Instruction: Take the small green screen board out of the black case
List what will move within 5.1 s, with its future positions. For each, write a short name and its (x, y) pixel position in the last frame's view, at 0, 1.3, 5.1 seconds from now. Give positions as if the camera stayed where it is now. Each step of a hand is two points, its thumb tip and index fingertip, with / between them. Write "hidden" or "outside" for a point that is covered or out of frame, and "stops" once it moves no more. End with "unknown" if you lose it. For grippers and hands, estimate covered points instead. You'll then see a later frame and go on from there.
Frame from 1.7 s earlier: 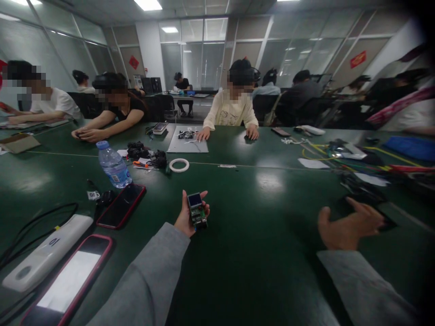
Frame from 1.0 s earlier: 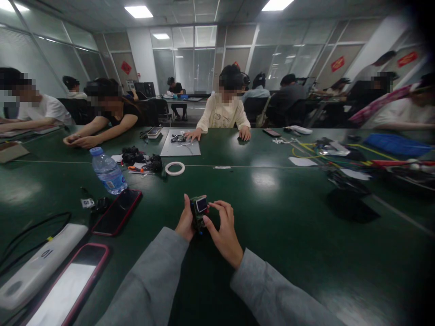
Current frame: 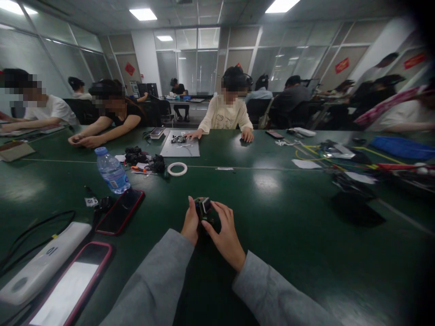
right hand: (206, 221)/(211, 204) (218, 215)/(208, 217) unknown

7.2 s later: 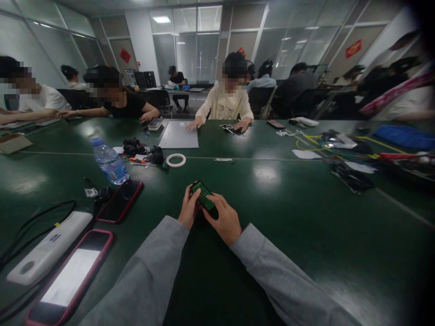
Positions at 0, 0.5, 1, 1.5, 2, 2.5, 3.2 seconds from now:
small green circuit board with screen: (203, 197) (204, 197) (202, 196) (202, 196) (211, 192) (209, 192) hidden
black case: (203, 200) (204, 199) (202, 198) (202, 199) (211, 194) (209, 194) (204, 199)
left hand: (201, 190)/(198, 184) (199, 189)/(197, 184) (197, 188)/(195, 183) (198, 188)/(196, 182) (205, 194)/(202, 186) (206, 194)/(200, 185) (191, 184)/(207, 188)
right hand: (207, 209)/(208, 197) (206, 210)/(205, 199) (208, 210)/(205, 197) (208, 209)/(205, 198) (221, 194)/(216, 195) (220, 193)/(214, 193) (208, 202)/(208, 194)

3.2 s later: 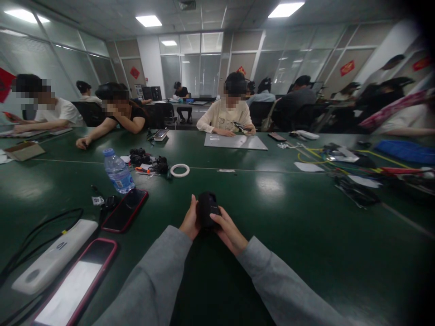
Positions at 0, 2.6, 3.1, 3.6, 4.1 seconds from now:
black case: (207, 210) hidden hidden (360, 219) (360, 219)

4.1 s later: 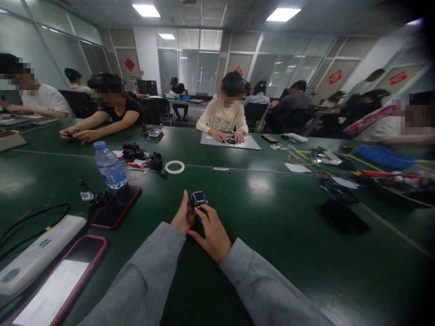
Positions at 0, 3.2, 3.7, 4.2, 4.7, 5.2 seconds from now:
small green circuit board with screen: (199, 206) hidden hidden (342, 209) (210, 199) (208, 202)
black case: (345, 217) (345, 217) (341, 215) (340, 213) (210, 203) (208, 204)
left hand: (187, 191)/(203, 197) (198, 195)/(205, 195) (199, 196)/(205, 195) (199, 197)/(205, 195) (210, 206)/(199, 187) (210, 205)/(199, 188)

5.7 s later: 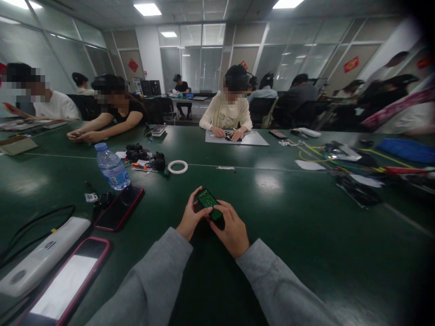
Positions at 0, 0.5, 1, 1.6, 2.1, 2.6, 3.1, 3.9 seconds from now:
small green circuit board with screen: (209, 204) (208, 204) (206, 206) (210, 204) (213, 203) (216, 203) (208, 204) (196, 205)
black case: (209, 206) (208, 207) (206, 208) (211, 200) (212, 203) (215, 205) (209, 209) (217, 202)
left hand: (211, 209)/(201, 188) (206, 203)/(201, 189) (202, 198)/(201, 190) (202, 198)/(203, 191) (207, 205)/(203, 196) (211, 207)/(204, 198) (196, 196)/(214, 202) (186, 193)/(202, 194)
right hand: (214, 219)/(215, 208) (213, 219)/(213, 207) (212, 221)/(210, 209) (217, 208)/(219, 202) (223, 204)/(213, 204) (209, 220)/(222, 193) (207, 219)/(214, 200) (228, 202)/(224, 193)

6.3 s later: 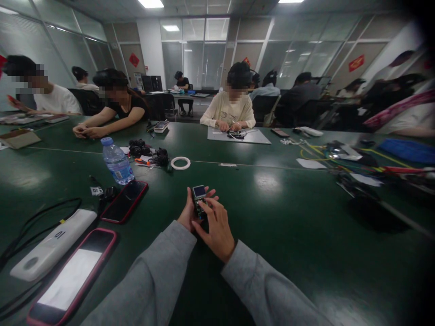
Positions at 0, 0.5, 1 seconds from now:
small green circuit board with screen: (200, 202) (204, 197) (212, 195)
right hand: (197, 221)/(200, 203) (212, 210)/(207, 196) (211, 207)/(219, 191)

